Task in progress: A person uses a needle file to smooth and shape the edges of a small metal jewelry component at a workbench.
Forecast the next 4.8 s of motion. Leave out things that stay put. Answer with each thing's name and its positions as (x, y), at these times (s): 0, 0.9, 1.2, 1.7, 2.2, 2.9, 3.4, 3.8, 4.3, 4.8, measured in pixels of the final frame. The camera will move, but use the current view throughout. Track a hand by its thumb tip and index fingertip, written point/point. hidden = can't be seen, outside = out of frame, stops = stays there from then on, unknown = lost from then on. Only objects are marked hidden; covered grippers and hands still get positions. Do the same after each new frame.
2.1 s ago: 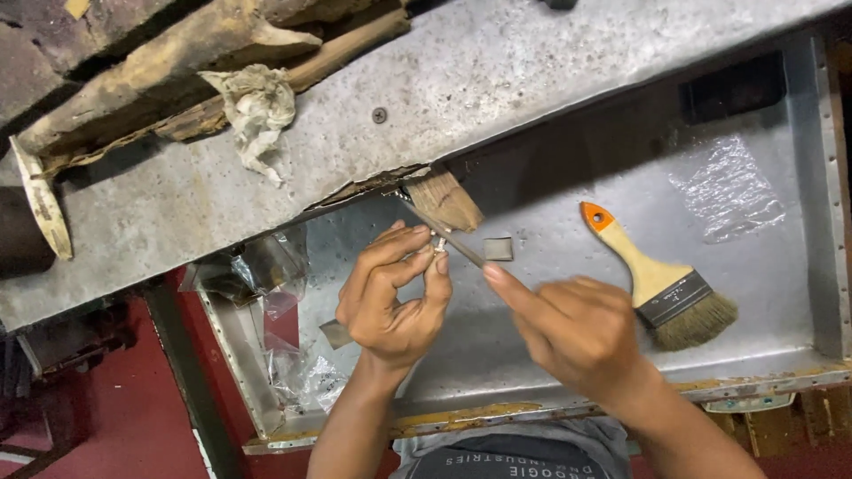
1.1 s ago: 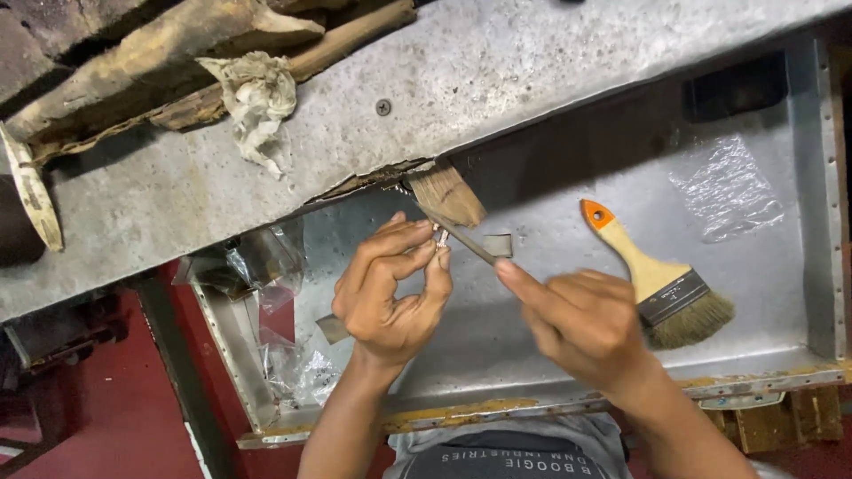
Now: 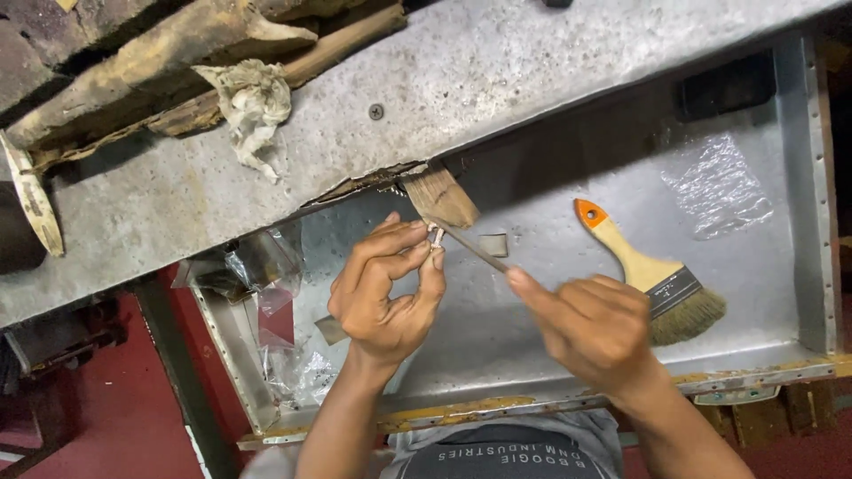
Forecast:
metal needle file: (477, 250) (441, 237) (440, 235) (488, 258) (437, 233) (445, 235) (471, 251) (448, 243) (490, 262) (438, 244)
right hand: (547, 277)/(517, 276) (509, 273)/(481, 264) (518, 271)/(480, 260) (559, 288)/(526, 281) (515, 266)/(479, 258) (519, 268)/(486, 263) (549, 278)/(507, 277) (524, 274)/(489, 268) (552, 289)/(527, 287) (506, 282)/(469, 268)

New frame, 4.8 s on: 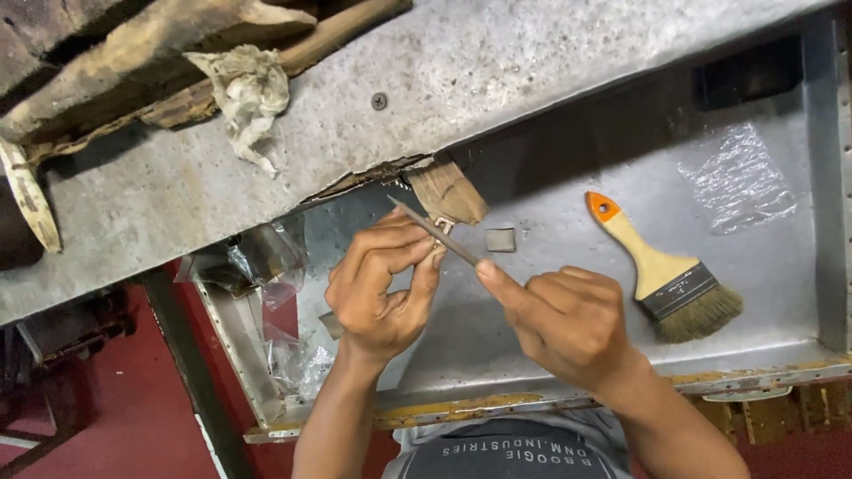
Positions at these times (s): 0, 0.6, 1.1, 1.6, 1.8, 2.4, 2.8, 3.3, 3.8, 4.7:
metal needle file: (445, 239) (449, 241) (513, 247) (484, 303) (503, 217) (482, 266) (478, 263) (483, 264) (460, 244) (457, 243)
small metal jewelry piece: (442, 230) (443, 230) (497, 317) (506, 339) (482, 292) (442, 239) stops
left hand: (438, 244)/(432, 244) (439, 251)/(430, 245) (486, 335)/(477, 323) (492, 363)/(506, 330) (474, 308)/(470, 287) (442, 249)/(430, 236) (426, 246)/(430, 235) (439, 242)/(435, 256) stops
right hand: (516, 279)/(477, 265) (524, 277)/(489, 267) (516, 321)/(508, 315) (515, 352)/(523, 354) (543, 305)/(540, 254) (533, 317)/(517, 299) (534, 307)/(514, 292) (525, 307)/(513, 291) (509, 287)/(496, 273) (513, 286)/(493, 271)

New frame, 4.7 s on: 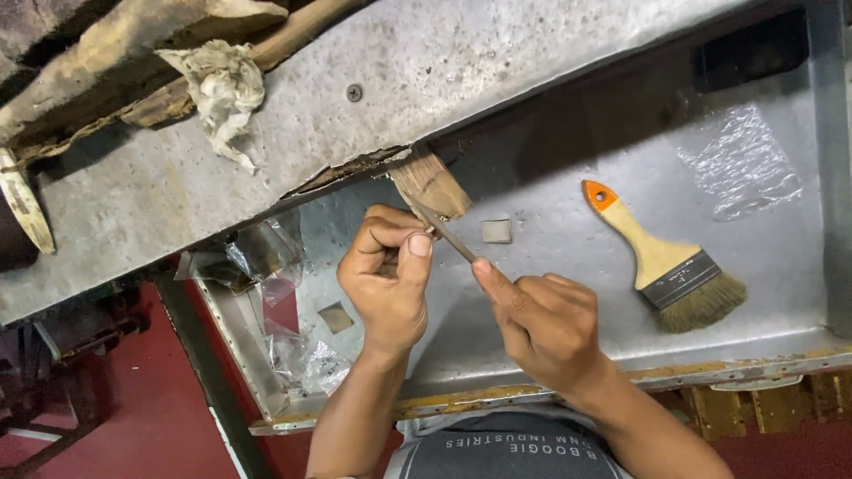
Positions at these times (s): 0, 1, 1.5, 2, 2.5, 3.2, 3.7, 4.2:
metal needle file: (449, 237) (473, 248) (464, 243) (450, 237) (476, 252) (457, 243) (472, 254) (453, 239)
right hand: (506, 279)/(484, 264) (526, 289)/(498, 271) (524, 286)/(492, 265) (515, 282)/(484, 269) (535, 295)/(500, 275) (520, 290)/(490, 277) (539, 295)/(502, 287) (517, 290)/(485, 274)

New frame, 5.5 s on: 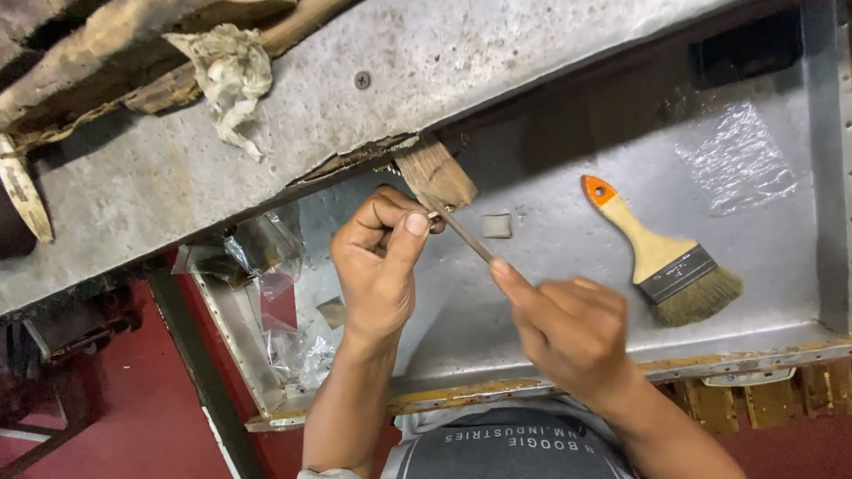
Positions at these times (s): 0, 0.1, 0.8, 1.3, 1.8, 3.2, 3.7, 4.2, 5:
metal needle file: (467, 238) (445, 218) (465, 239) (457, 228) (457, 229) (473, 243) (460, 234) (460, 234) (476, 249)
right hand: (531, 279)/(498, 271) (513, 263)/(481, 249) (533, 279)/(495, 270) (518, 272)/(484, 254) (518, 275)/(486, 257) (537, 285)/(504, 276) (519, 278)/(492, 269) (520, 277)/(491, 266) (531, 293)/(503, 285)

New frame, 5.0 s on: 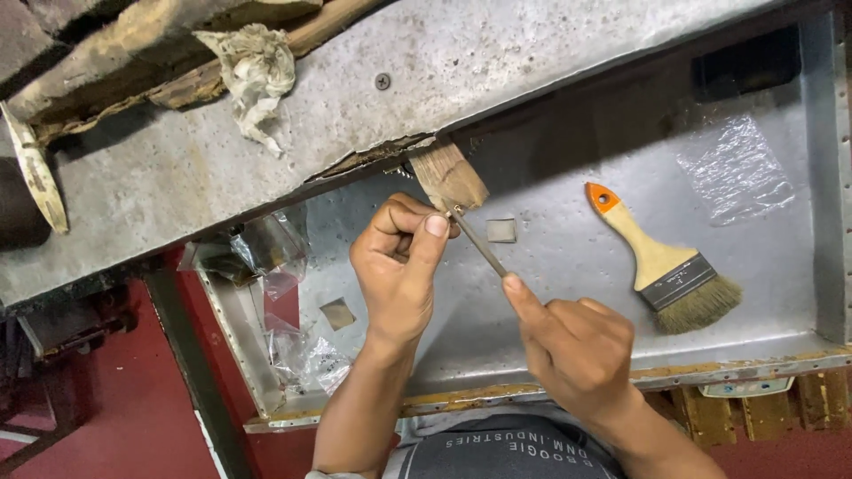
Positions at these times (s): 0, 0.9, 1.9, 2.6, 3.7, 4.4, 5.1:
metal needle file: (485, 250) (489, 252) (488, 247) (477, 241) (440, 213) (459, 221) (483, 242)
right hand: (538, 295)/(511, 285) (531, 301)/(514, 291) (527, 301)/(519, 274) (519, 299)/(509, 270) (489, 274)/(481, 243) (504, 275)/(491, 247) (522, 294)/(513, 269)

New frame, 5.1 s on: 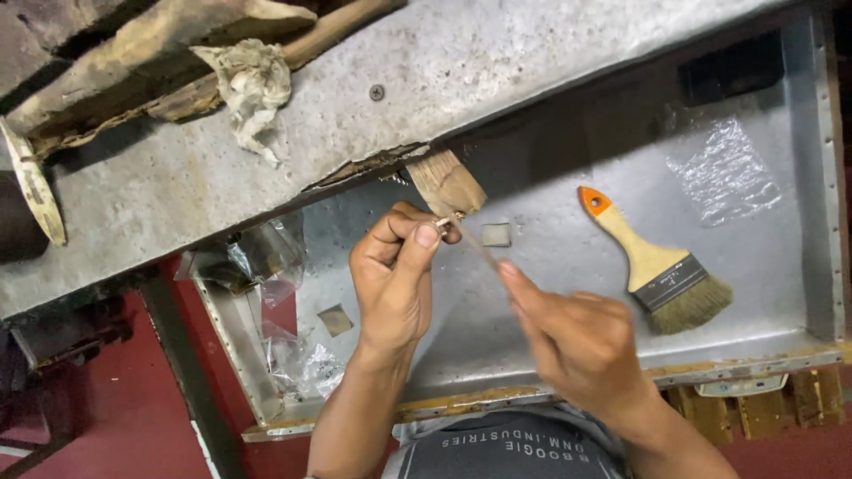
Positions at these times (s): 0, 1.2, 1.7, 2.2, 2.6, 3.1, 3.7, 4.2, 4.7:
metal needle file: (479, 246) (450, 222) (481, 247) (443, 221) (492, 249) (484, 200) (487, 246) (476, 242) (458, 231)
small metal jewelry piece: (446, 222) (445, 219) (446, 217) (446, 219) (455, 264) (474, 293) (430, 232) stops
left hand: (431, 227)/(434, 242) (430, 225)/(427, 243) (431, 221)/(422, 239) (428, 217)/(420, 237) (439, 265)/(435, 278) (471, 320)/(446, 279) (430, 247)/(422, 232) (434, 242)/(426, 229) (432, 235)/(429, 230)
right hand: (519, 297)/(510, 273) (498, 265)/(479, 253) (531, 288)/(511, 277) (510, 267)/(479, 255) (506, 288)/(528, 234) (485, 300)/(493, 303) (516, 291)/(516, 260) (524, 287)/(512, 270) (502, 277)/(489, 257)

